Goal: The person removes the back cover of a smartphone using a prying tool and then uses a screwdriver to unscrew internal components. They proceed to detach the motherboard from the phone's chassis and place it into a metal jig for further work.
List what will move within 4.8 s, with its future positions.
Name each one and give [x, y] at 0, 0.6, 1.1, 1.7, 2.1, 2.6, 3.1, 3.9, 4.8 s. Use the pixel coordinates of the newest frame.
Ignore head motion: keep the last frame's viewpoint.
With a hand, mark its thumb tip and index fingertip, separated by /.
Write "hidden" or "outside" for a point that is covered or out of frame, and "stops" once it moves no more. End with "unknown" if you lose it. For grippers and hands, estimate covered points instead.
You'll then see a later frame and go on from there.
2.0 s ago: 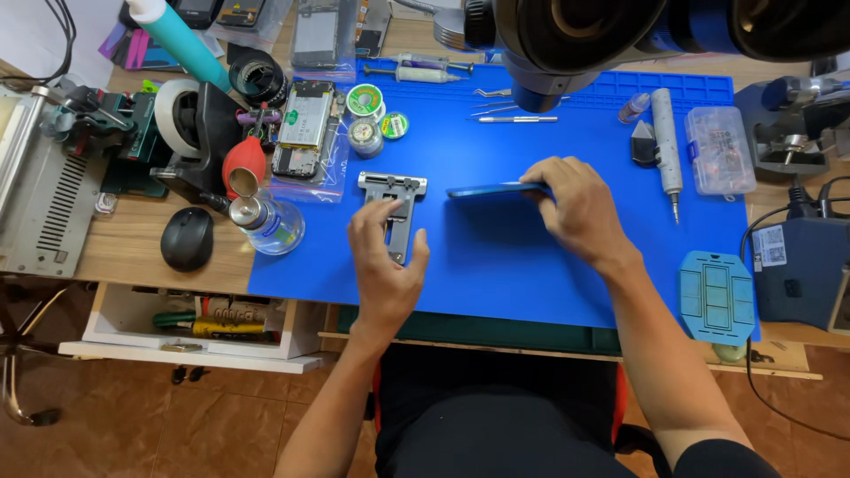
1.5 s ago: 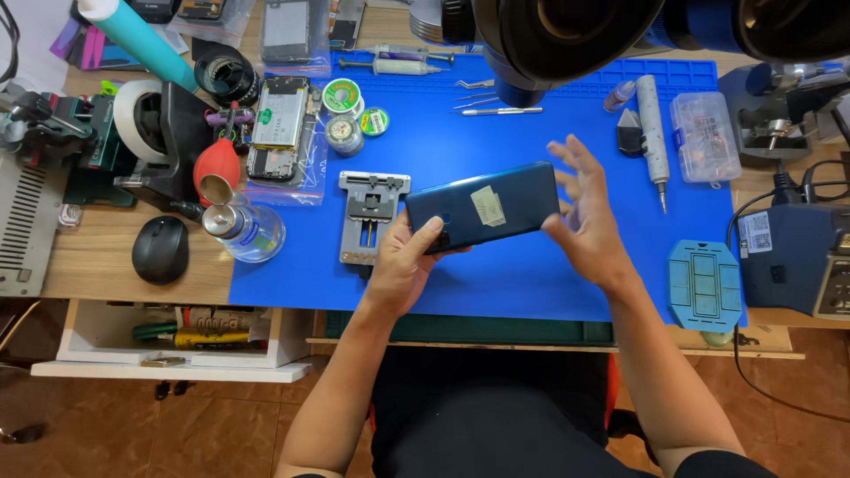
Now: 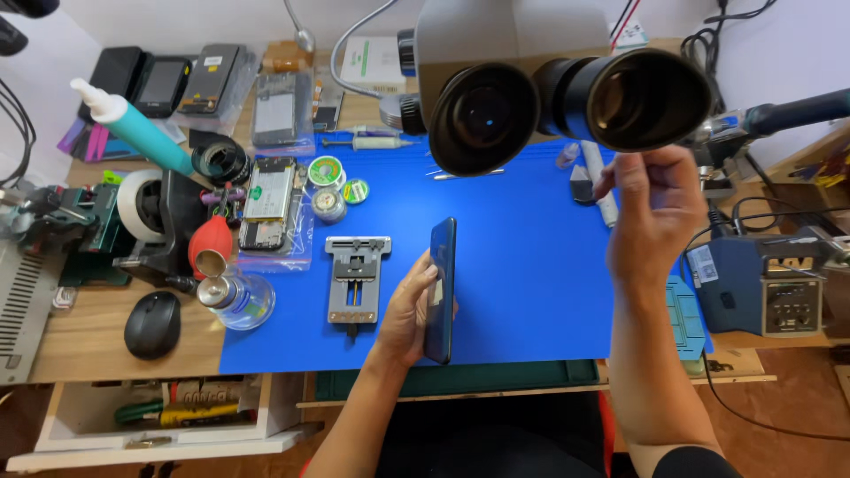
smartphone: [442, 289] [466, 290] [494, 297] [516, 272] [565, 226] [567, 222] [567, 216] [564, 214] [556, 209]
blue phone back cover: [438, 289] [461, 289] [491, 297] [511, 271] [560, 226] [562, 222] [562, 216] [561, 213] [556, 209]
SIM ejector pin on yellow string: hidden hidden outside [662, 35] [607, 129] [594, 128] [590, 130] [585, 134] [584, 156]
left hand: [437, 266]/[450, 245] [460, 267]/[470, 240] [494, 271]/[499, 244] [514, 237]/[528, 232] [560, 197]/[562, 176] [563, 188]/[563, 161] [561, 181]/[560, 161] [557, 178]/[552, 155] [555, 189]/[507, 149]
right hand: [630, 150]/[630, 160] [614, 104]/[610, 101] outside [653, 56]/[646, 52] [602, 135]/[604, 126] [600, 129]/[599, 126] [593, 141]/[592, 137] [589, 142]/[590, 139] [596, 155]/[593, 156]

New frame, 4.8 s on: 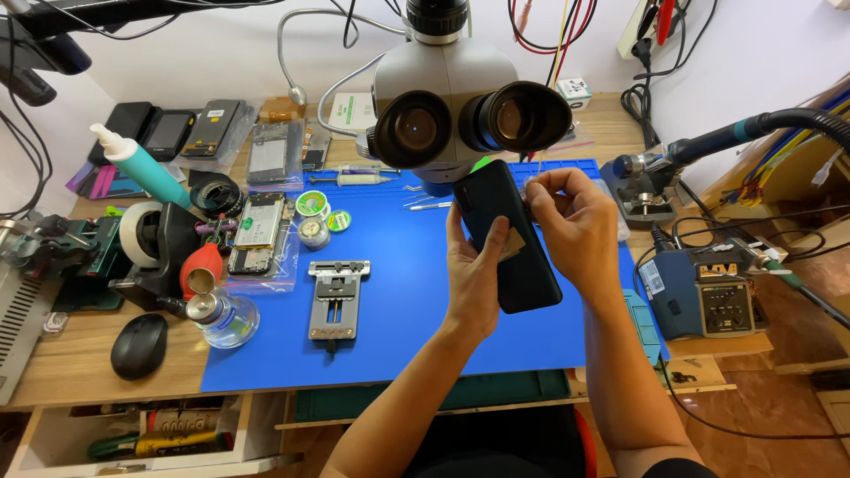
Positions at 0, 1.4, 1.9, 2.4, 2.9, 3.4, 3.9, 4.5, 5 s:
smartphone: [507, 236] [460, 285] [424, 294] [421, 297] stops
blue phone back cover: [507, 236] [460, 285] [424, 294] [421, 297] stops
SIM card tray: hidden hidden hidden hidden hidden hidden [442, 261] [443, 262] [476, 213]
left hand: [503, 217]/[464, 186] [457, 269]/[422, 238] [426, 277]/[392, 249] stops
right hand: [535, 189]/[534, 190] [551, 57]/[546, 82] [448, 256]/[449, 250] [445, 265]/[445, 256] [445, 264]/[445, 259] [446, 264]/[444, 263] [445, 267]/[443, 264] [447, 267]/[442, 263] [486, 220]/[482, 216]

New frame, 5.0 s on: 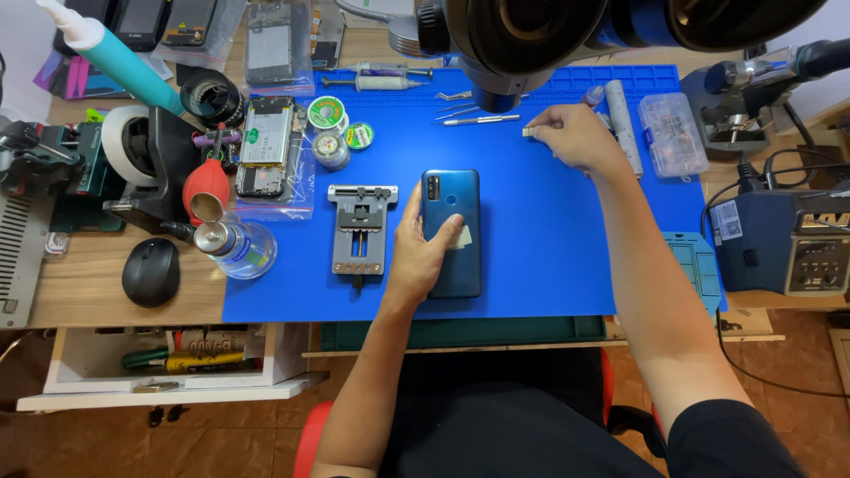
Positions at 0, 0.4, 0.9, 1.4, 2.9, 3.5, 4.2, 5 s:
smartphone: [452, 234] [452, 233] [451, 233] [481, 225] [458, 214] stops
blue phone back cover: [452, 234] [452, 233] [451, 233] [481, 225] hidden hidden hidden hidden
black pry tool with metal tip: [603, 136] [603, 136] [603, 136] [603, 136] [539, 212] [508, 210] [505, 226] [544, 217]
left hand: [458, 212]/[421, 175] [458, 212]/[421, 175] [457, 213]/[422, 176] [429, 208]/[426, 175] [429, 187]/[419, 199] stops
right hand: [535, 139]/[530, 134] [535, 131]/[529, 127] [535, 130]/[539, 126] [522, 194]/[509, 179] [518, 218]/[521, 209] [488, 213]/[489, 211] [489, 219]/[487, 216] [517, 218]/[519, 214]

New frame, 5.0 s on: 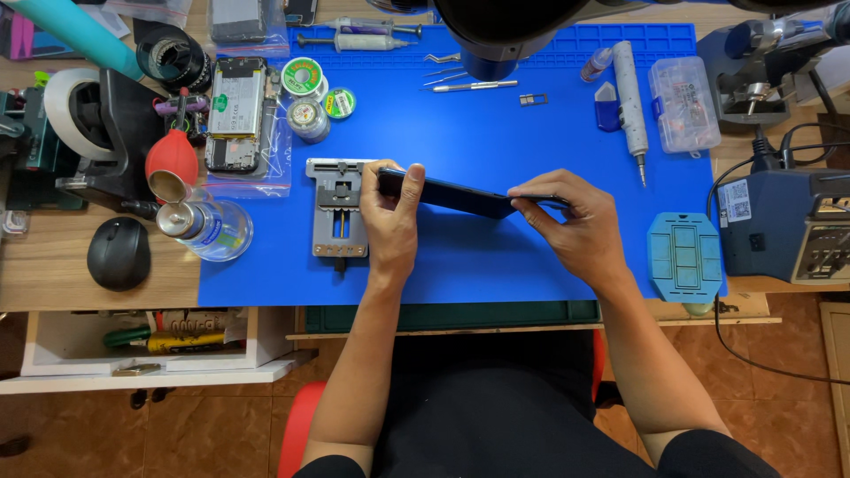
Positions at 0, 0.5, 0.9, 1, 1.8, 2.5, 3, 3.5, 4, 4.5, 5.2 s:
smartphone: [446, 195] [447, 195] [447, 193] [445, 195] [445, 196] [437, 196] [428, 194] [410, 179] [453, 154] [459, 154] [464, 156]
black pry tool with metal tip: [539, 199] [540, 199] [532, 207] [529, 212] [515, 211] [485, 213] [469, 213] [482, 191] [554, 172] [555, 173] [558, 181]
left hand: [418, 166]/[407, 182] [418, 167]/[407, 180] [426, 166]/[410, 180] [424, 168]/[408, 183] [421, 169]/[406, 187] [420, 171]/[408, 187] [380, 176]/[405, 183] [439, 177]/[404, 169] [492, 171]/[429, 100] [502, 168]/[449, 104] [506, 169]/[464, 116]
right hand: [510, 199]/[512, 195] [512, 201]/[515, 197] [503, 202]/[502, 199] [503, 206]/[500, 205] [493, 195]/[492, 197] [466, 197]/[460, 195] [452, 196]/[444, 195] [445, 187]/[450, 176] [520, 164]/[522, 160] [523, 166]/[528, 161] [527, 168]/[534, 165]

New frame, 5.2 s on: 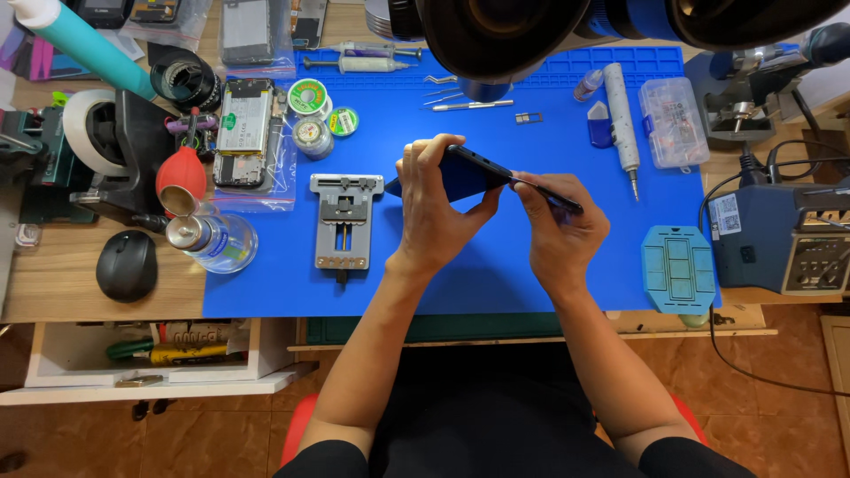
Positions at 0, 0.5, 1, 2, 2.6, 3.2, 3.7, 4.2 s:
smartphone: [461, 173] [461, 175] [457, 185] [455, 194] [459, 200] [459, 199] [464, 204] [467, 204]
black pry tool with metal tip: [550, 197] [518, 216] [544, 200] [548, 224] [567, 218] [535, 246] [563, 219] [573, 173]
left hand: [501, 185]/[461, 136] [500, 184]/[462, 144] [503, 199]/[490, 159] [523, 206]/[505, 184] [521, 221]/[507, 211] [521, 214]/[508, 211] [506, 211]/[441, 156] [463, 194]/[432, 180]
right hand: [521, 184]/[527, 181] [506, 183]/[508, 181] [511, 188]/[520, 184] [530, 200]/[534, 199] [537, 213]/[542, 210] [524, 227]/[522, 223] [533, 212]/[537, 207] [553, 181]/[581, 144]

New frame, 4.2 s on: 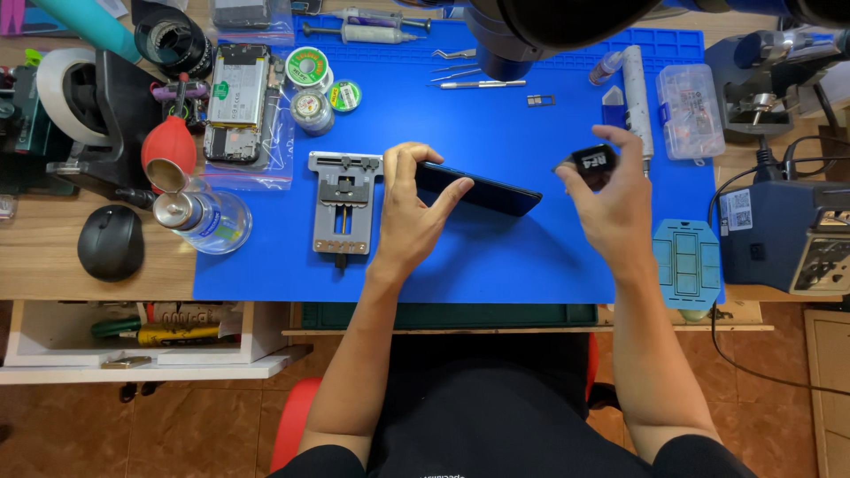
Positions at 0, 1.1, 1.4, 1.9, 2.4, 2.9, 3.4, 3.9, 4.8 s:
smartphone: [475, 190] [445, 193] [455, 191] [472, 193] [452, 191] [448, 172] [462, 172] [477, 161] [516, 131]
left hand: [472, 180]/[439, 163] [458, 154]/[420, 112] [470, 149]/[440, 109] [465, 137]/[469, 113] [424, 137]/[427, 107] [434, 148]/[410, 111] [474, 193]/[422, 121] [469, 189]/[419, 126] [454, 189]/[415, 128]
right hand: [566, 170]/[599, 131] [488, 229]/[473, 229] [488, 222]/[482, 226] [491, 151]/[503, 88] [461, 195]/[475, 160] [453, 226]/[467, 171] [483, 210]/[479, 171] [497, 185]/[489, 151] [562, 133]/[533, 132]

